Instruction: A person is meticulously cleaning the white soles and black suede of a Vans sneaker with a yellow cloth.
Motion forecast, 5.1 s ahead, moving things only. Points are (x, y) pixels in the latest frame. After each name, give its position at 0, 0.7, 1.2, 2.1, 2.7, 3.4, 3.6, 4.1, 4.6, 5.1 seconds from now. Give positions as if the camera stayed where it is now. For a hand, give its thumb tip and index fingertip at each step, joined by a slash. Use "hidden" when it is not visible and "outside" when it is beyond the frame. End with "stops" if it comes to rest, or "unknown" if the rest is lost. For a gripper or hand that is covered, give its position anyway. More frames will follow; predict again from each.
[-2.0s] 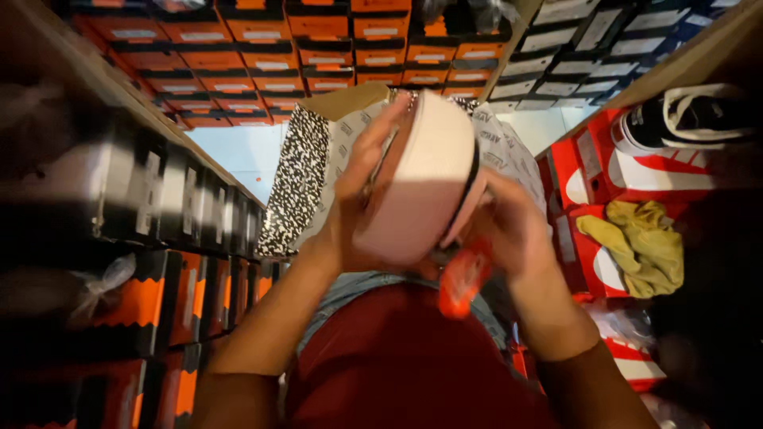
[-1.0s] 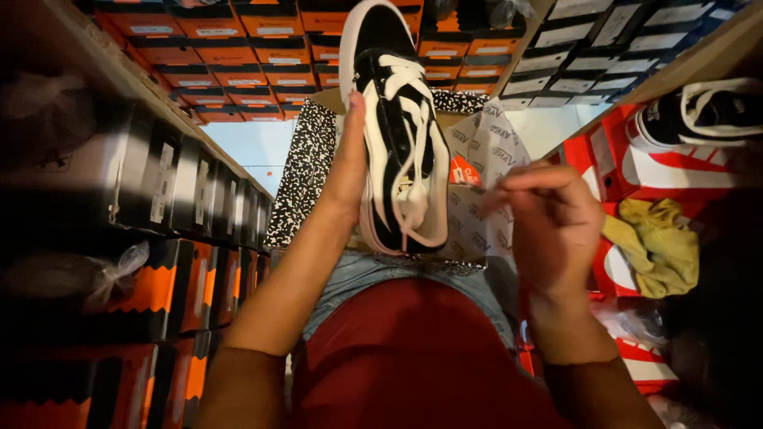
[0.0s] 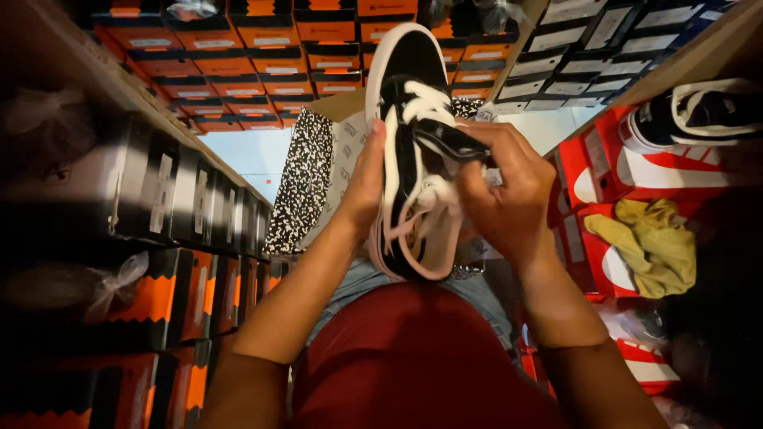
black and white Vans sneaker: (414, 153) (398, 134) (435, 151) (417, 140) (409, 128) (394, 140) (429, 133) (473, 102) (467, 115) (466, 88)
left hand: (391, 121)/(420, 109) (344, 114)/(394, 94) (388, 131)/(425, 133) (400, 132)/(385, 96) (366, 109)/(364, 87) (343, 127)/(390, 115) (370, 125)/(413, 109) (493, 154)/(500, 141) (468, 82)/(464, 58) (498, 62)/(485, 23)
right hand: (466, 154)/(458, 138) (505, 163)/(504, 155) (611, 138)/(596, 131) (513, 163)/(510, 155) (459, 207)/(460, 214) (517, 246)/(510, 175) (468, 211)/(477, 120) (495, 182)/(522, 104) (479, 186)/(508, 110) (513, 185)/(508, 175)

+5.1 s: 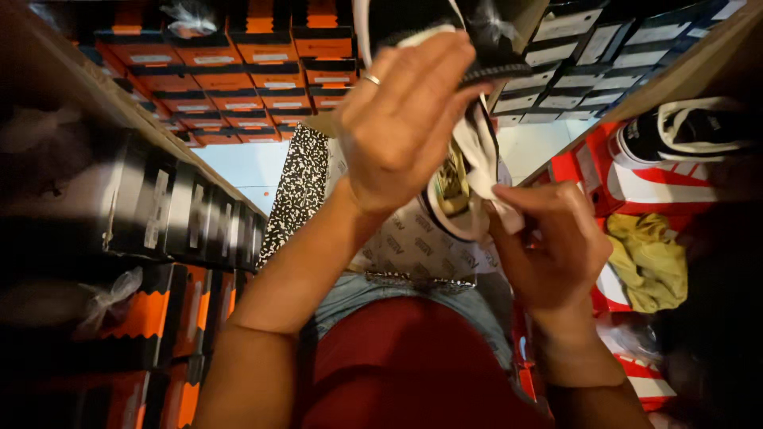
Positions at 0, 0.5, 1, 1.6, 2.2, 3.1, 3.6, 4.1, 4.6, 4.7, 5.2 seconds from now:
black and white Vans sneaker: (453, 113) (430, 144) (465, 125) (501, 106) (426, 98) (477, 142) (481, 142) (472, 146) (471, 149) (457, 152) (460, 156)
left hand: (483, 89)/(468, 54) (427, 76)/(425, 55) (470, 65)/(472, 110) (420, 154)/(393, 127) (407, 151)/(345, 67) (449, 201)/(415, 88) (476, 211)/(432, 102) (472, 207)/(417, 94) (480, 210)/(407, 99) (436, 170)/(399, 92) (423, 148)/(423, 92)
right hand: (502, 206)/(497, 196) (541, 248)/(530, 247) (474, 147)/(473, 141) (422, 191)/(416, 146) (434, 273)/(443, 185) (536, 182)/(505, 178) (481, 202)/(524, 132) (472, 231)/(522, 117) (454, 219)/(523, 131) (468, 240)/(521, 131) (519, 180)/(482, 157)

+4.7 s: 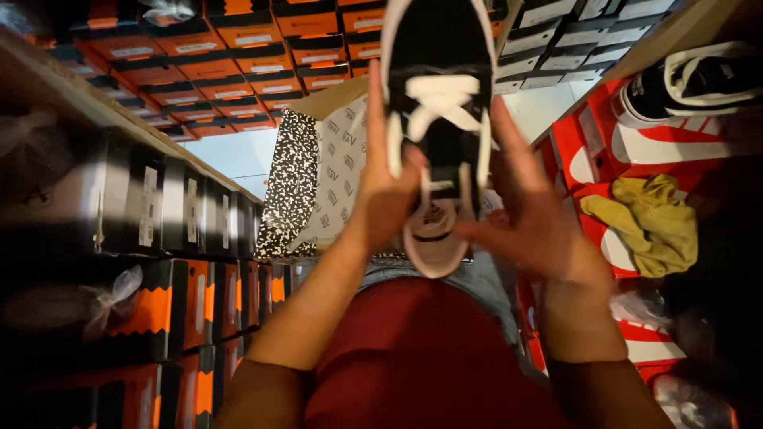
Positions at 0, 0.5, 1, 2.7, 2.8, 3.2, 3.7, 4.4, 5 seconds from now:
black and white Vans sneaker: (439, 131) (446, 134) (516, 111) (468, 49) (446, 44) (466, 63) (447, 62) (430, 71) (376, 81)
yellow cloth: (647, 223) (647, 223) (647, 223) (551, 54) (500, 53) (557, 101) (505, 65) (523, 58) (470, 118)
left hand: (415, 154)/(374, 70) (401, 131)/(400, 68) (499, 219)/(455, 199) (474, 203)/(473, 180) (463, 204)/(450, 192) (460, 218)/(447, 214) (451, 212)/(437, 213) (446, 219)/(426, 214) (386, 153)/(393, 156)
right hand: (458, 223)/(506, 104) (510, 155)/(472, 133) (526, 128)/(546, 116) (716, 29)/outside (505, 127)/(533, 28) (517, 134)/(567, 88) (481, 106)/(493, 88) (476, 85)/(503, 58) (464, 116)/(482, 86)

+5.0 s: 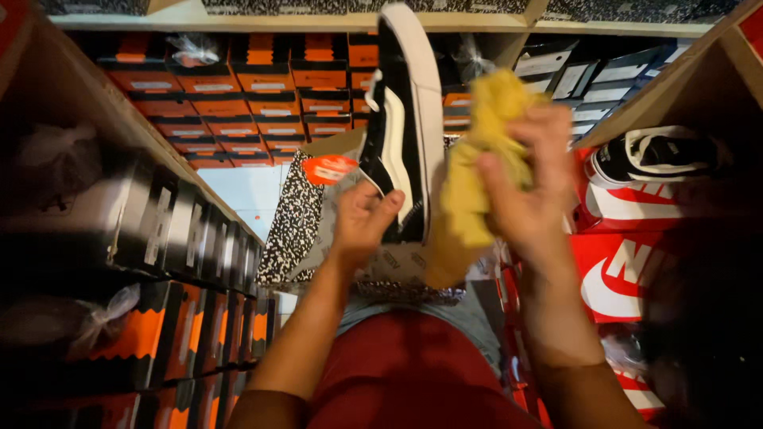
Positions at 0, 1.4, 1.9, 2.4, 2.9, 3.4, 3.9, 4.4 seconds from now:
black and white Vans sneaker: (402, 131) (473, 170) (514, 201) (454, 218) (399, 216) (438, 219) (413, 188) (401, 189)
yellow cloth: (483, 167) (547, 130) (632, 167) (578, 227) (502, 163) (559, 179) (456, 181) (537, 167)
left hand: (405, 191)/(410, 195) (459, 290)/(458, 277) (468, 283)/(459, 247) (413, 215)/(412, 199) (462, 248)/(446, 229) (493, 268)/(479, 218) (440, 253)/(441, 248) (445, 242)/(434, 209)
right hand: (480, 164)/(496, 142) (534, 129)/(555, 59) (692, 170)/(658, 169) (658, 232)/(619, 237) (533, 163)/(511, 163) (631, 152)/(603, 140) (438, 270)/(413, 238) (547, 179)/(548, 162)

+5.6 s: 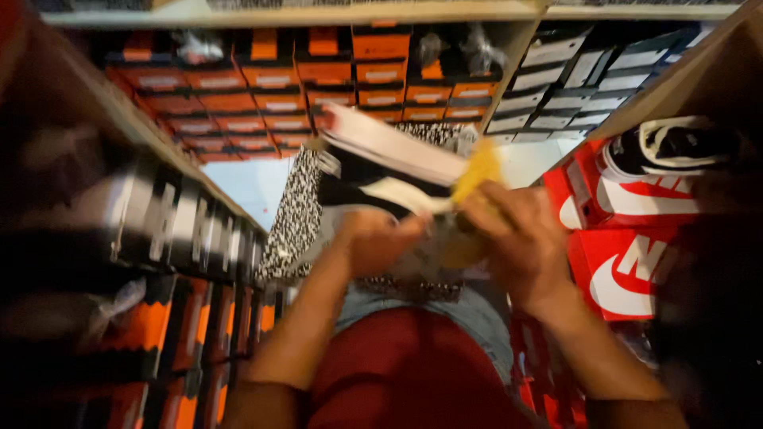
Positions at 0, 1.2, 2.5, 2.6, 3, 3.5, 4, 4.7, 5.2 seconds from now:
black and white Vans sneaker: (391, 173) (484, 204) (395, 120) (393, 117) (375, 105) (429, 116) (416, 118) (397, 111) (466, 149)
yellow cloth: (475, 185) (533, 191) (478, 119) (495, 129) (488, 215) (507, 181) (487, 208) (495, 162) (533, 147)
left hand: (452, 233)/(414, 254) (495, 184)/(527, 178) (430, 191)/(444, 156) (425, 186)/(439, 155) (427, 178)/(433, 159) (471, 243)/(453, 233) (446, 232)/(444, 217) (411, 173)/(388, 130) (508, 221)/(514, 175)
right hand: (494, 220)/(469, 210) (536, 230)/(536, 194) (461, 208)/(461, 156) (466, 210)/(468, 168) (501, 193)/(506, 180) (494, 89)/(486, 80) (486, 177)/(474, 172) (518, 189)/(511, 150) (578, 85)/(594, 117)

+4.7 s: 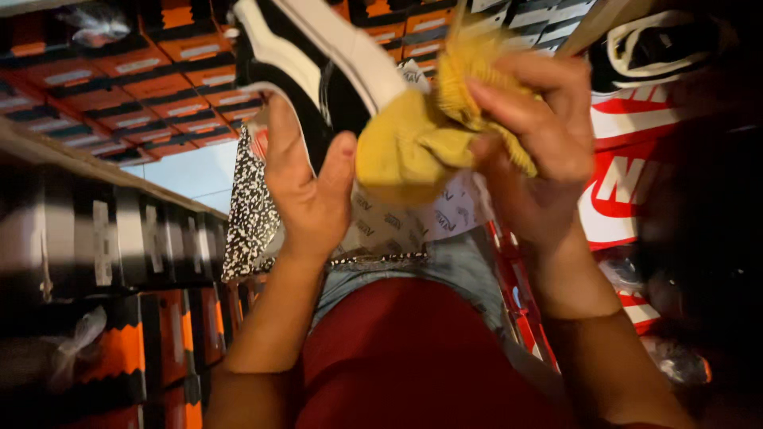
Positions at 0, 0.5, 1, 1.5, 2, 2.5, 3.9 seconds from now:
black and white Vans sneaker: (320, 77) (399, 120) (329, 121) (362, 106) (401, 114) (361, 145) (432, 184)
yellow cloth: (441, 125) (486, 97) (473, 144) (463, 180) (475, 233) (496, 200) (498, 220)
left hand: (352, 151)/(316, 102) (462, 201)/(462, 143) (242, 90)/(245, 70) (260, 12)/(285, 3) (374, 94)/(370, 54) (361, 145)/(351, 92) (438, 160)/(423, 153)
right hand: (473, 154)/(458, 108) (528, 9)/(551, 48) unknown

